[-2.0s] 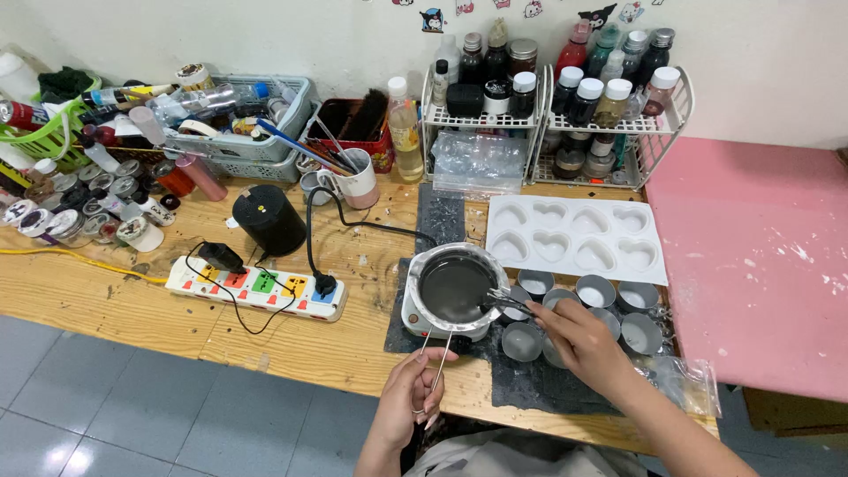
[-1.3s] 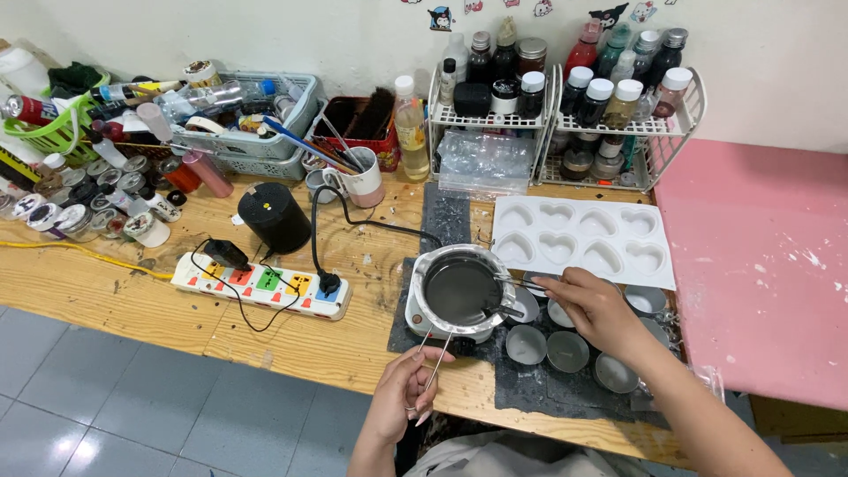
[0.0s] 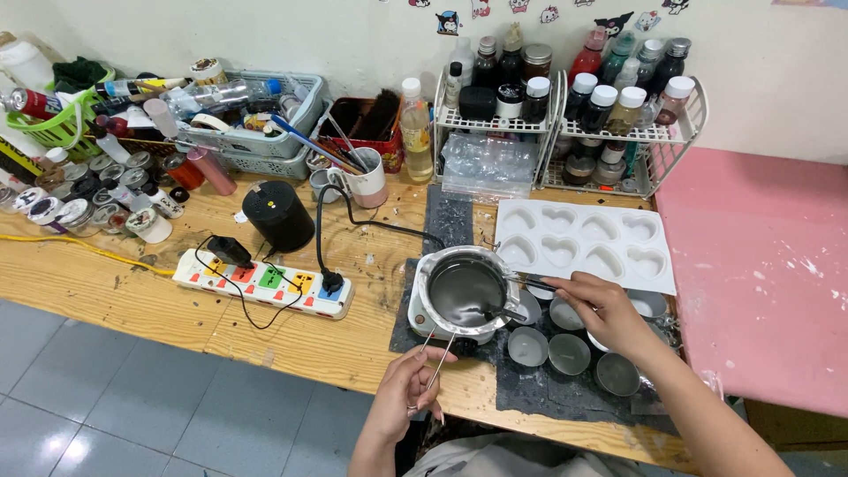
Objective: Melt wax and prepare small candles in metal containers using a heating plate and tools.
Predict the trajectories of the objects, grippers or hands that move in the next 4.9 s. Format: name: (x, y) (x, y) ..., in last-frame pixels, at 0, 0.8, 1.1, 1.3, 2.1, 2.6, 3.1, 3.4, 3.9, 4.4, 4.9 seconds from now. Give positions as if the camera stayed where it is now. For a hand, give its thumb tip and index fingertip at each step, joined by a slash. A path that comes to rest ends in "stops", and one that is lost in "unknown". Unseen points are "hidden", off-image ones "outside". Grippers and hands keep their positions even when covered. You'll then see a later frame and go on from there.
metal tweezers: (533, 281) (535, 298) (542, 280) (538, 265) (526, 258) (530, 263) (532, 268) (532, 269) (531, 271) (532, 275) (516, 288)
left hand: (420, 350)/(453, 359) (421, 349)/(454, 357) (420, 348)/(452, 358) (414, 342)/(444, 356) (401, 330)/(413, 352) stops
right hand: (562, 295)/(545, 279) (564, 312)/(550, 295) (571, 293)/(557, 281) (566, 275)/(553, 260) (547, 263)/(535, 254) (552, 270)/(538, 259) (555, 275)/(541, 264) (557, 278)/(542, 266) (560, 282)/(543, 267) (558, 286)/(543, 270) (546, 293)/(529, 280)

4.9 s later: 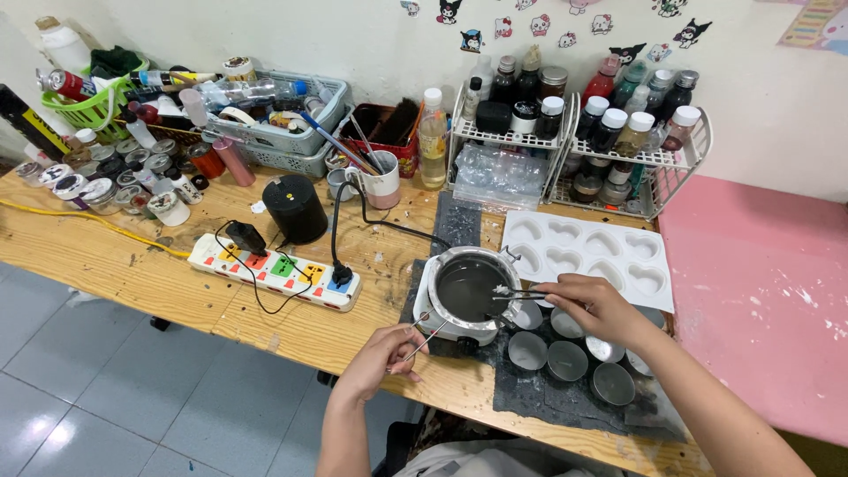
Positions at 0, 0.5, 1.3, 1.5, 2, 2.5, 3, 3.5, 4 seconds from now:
metal tweezers: (522, 294) (511, 274) (502, 277) (500, 268) (500, 271) (497, 269) (496, 275) (493, 263) (511, 258)
left hand: (409, 329)/(423, 350) (416, 338)/(434, 356) (424, 342)/(443, 358) (425, 342)/(444, 358) (431, 344)/(453, 359) (441, 344)/(463, 360) (444, 346)/(465, 360) (438, 344)/(458, 358) (399, 324)/(413, 319)
right hand: (551, 301)/(535, 287) (523, 281)/(522, 270) (514, 280)/(513, 274) (511, 268)/(507, 261) (517, 263)/(512, 257) (502, 266)/(499, 262) (515, 269)/(509, 267) (522, 256)/(514, 250) (525, 255)/(524, 247)

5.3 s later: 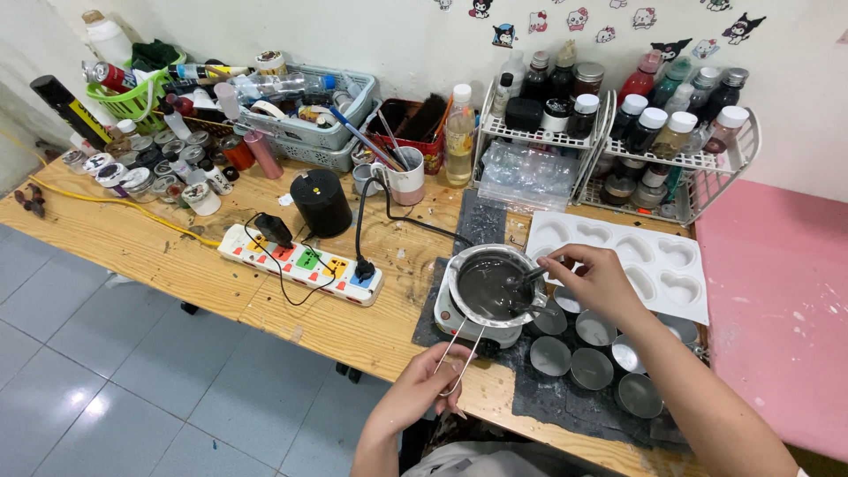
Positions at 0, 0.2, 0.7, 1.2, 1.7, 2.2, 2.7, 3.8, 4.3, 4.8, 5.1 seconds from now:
metal tweezers: (527, 277) (521, 282) (524, 278) (511, 284) stops
metal spoon: (527, 309) (527, 309) (527, 309) (534, 299) (518, 306) (502, 294) (504, 276) (503, 272) (501, 268) (477, 272) (499, 268)
left hand: (458, 363)/(473, 359) (478, 373)/(492, 370) (487, 377)/(501, 373) (502, 381)/(516, 383) (506, 381)/(520, 385) (501, 379)/(514, 391) (461, 341)/(493, 375) (450, 330)/(454, 363) (463, 336)/(476, 372) (472, 338)/(486, 374) (470, 337)/(485, 373)
right hand: (544, 265)/(544, 263) (537, 272)/(534, 273) (542, 281)/(537, 270) (551, 309)/(559, 299) (541, 314)/(530, 310) (536, 301)/(530, 290) (552, 290)/(518, 277) (567, 288)/(511, 275) (519, 269)/(523, 265) (484, 264)/(491, 260) (510, 251)/(520, 251)

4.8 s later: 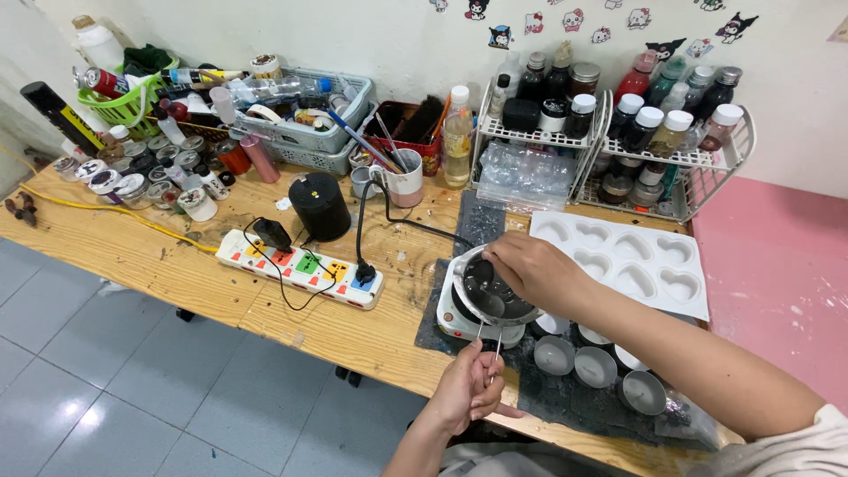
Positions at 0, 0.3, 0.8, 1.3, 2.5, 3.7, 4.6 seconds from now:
metal spoon: (486, 270) (509, 265) (485, 273) (488, 270) (497, 251) (491, 278) (519, 260)
left hand: (476, 338)/(491, 373) (474, 337)/(490, 372) (475, 336)/(489, 371) (467, 332)/(478, 369) (447, 328)/(458, 345) (443, 328)/(456, 346) (475, 353)/(492, 361)
right hand: (487, 262)/(494, 259) (513, 249)/(523, 249) (492, 266)/(496, 260) (496, 267)/(494, 262) (527, 274)/(521, 261) (511, 289)/(499, 281) (532, 244)/(524, 246)

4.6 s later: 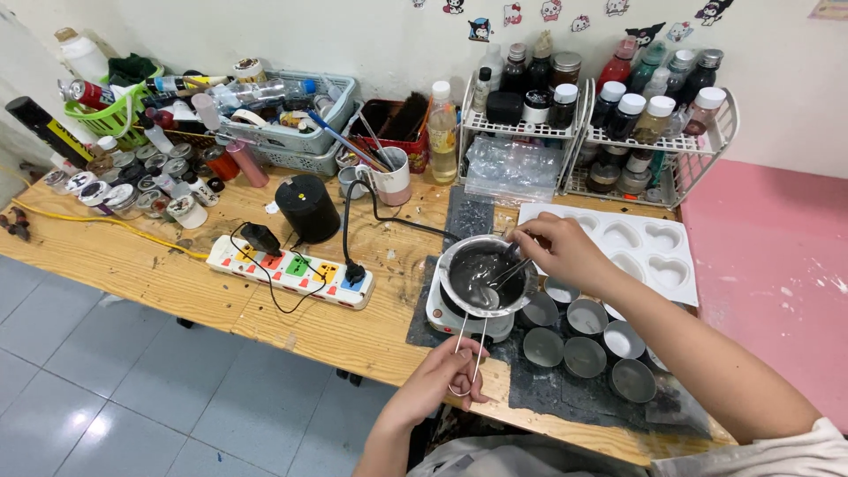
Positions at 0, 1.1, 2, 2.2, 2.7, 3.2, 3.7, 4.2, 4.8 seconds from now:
metal spoon: (507, 254) (507, 252) (512, 263) (516, 267) (513, 269) (512, 244) (495, 252) (506, 259) (477, 257)
left hand: (466, 349)/(483, 356) (482, 338)/(497, 365) (485, 338)/(502, 366) (484, 339)/(501, 364) (483, 337)/(501, 364) (489, 339)/(506, 365) (494, 338)/(516, 363) (496, 337)/(522, 364) (501, 340)/(522, 367)
right hand: (519, 238)/(512, 240) (550, 266)/(518, 257) (573, 285)/(531, 267) (566, 290)/(541, 270) (550, 288)/(535, 271) (544, 232)/(540, 229) (495, 240)/(506, 243) (510, 240)/(522, 241) (479, 257)/(482, 249)

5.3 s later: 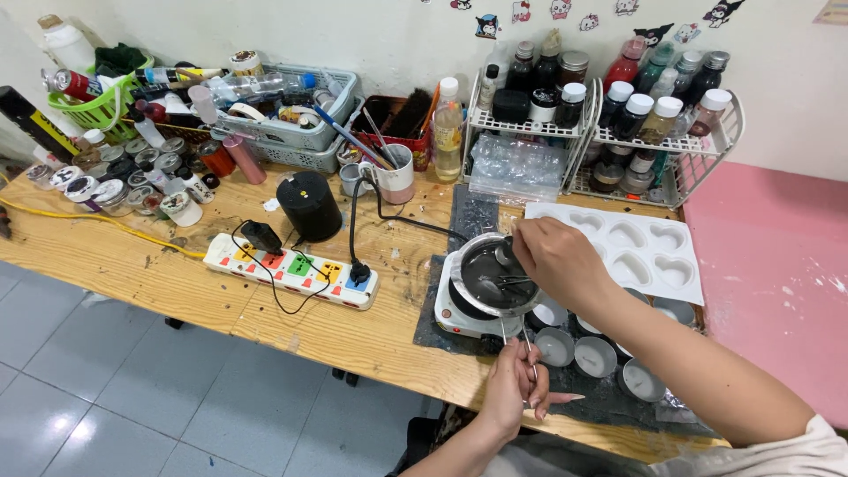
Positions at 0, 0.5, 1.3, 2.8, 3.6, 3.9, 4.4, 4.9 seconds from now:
metal spoon: (506, 252) (483, 260) (503, 247) (525, 239) (527, 248) (529, 253) (529, 251) (539, 248)
left hand: (509, 336)/(532, 366) (508, 338)/(530, 364) (502, 337)/(523, 364) (509, 352)/(521, 368) (508, 351)/(521, 369) (508, 349)/(521, 370) (507, 352)/(520, 370) (495, 353)/(506, 359)
right hand: (516, 237)/(524, 237) (497, 260)/(501, 252) (524, 237)/(520, 231) (567, 244)/(558, 235) (582, 236)/(569, 234) (552, 246)/(542, 242) (579, 239)/(568, 238) (595, 258)/(584, 252)

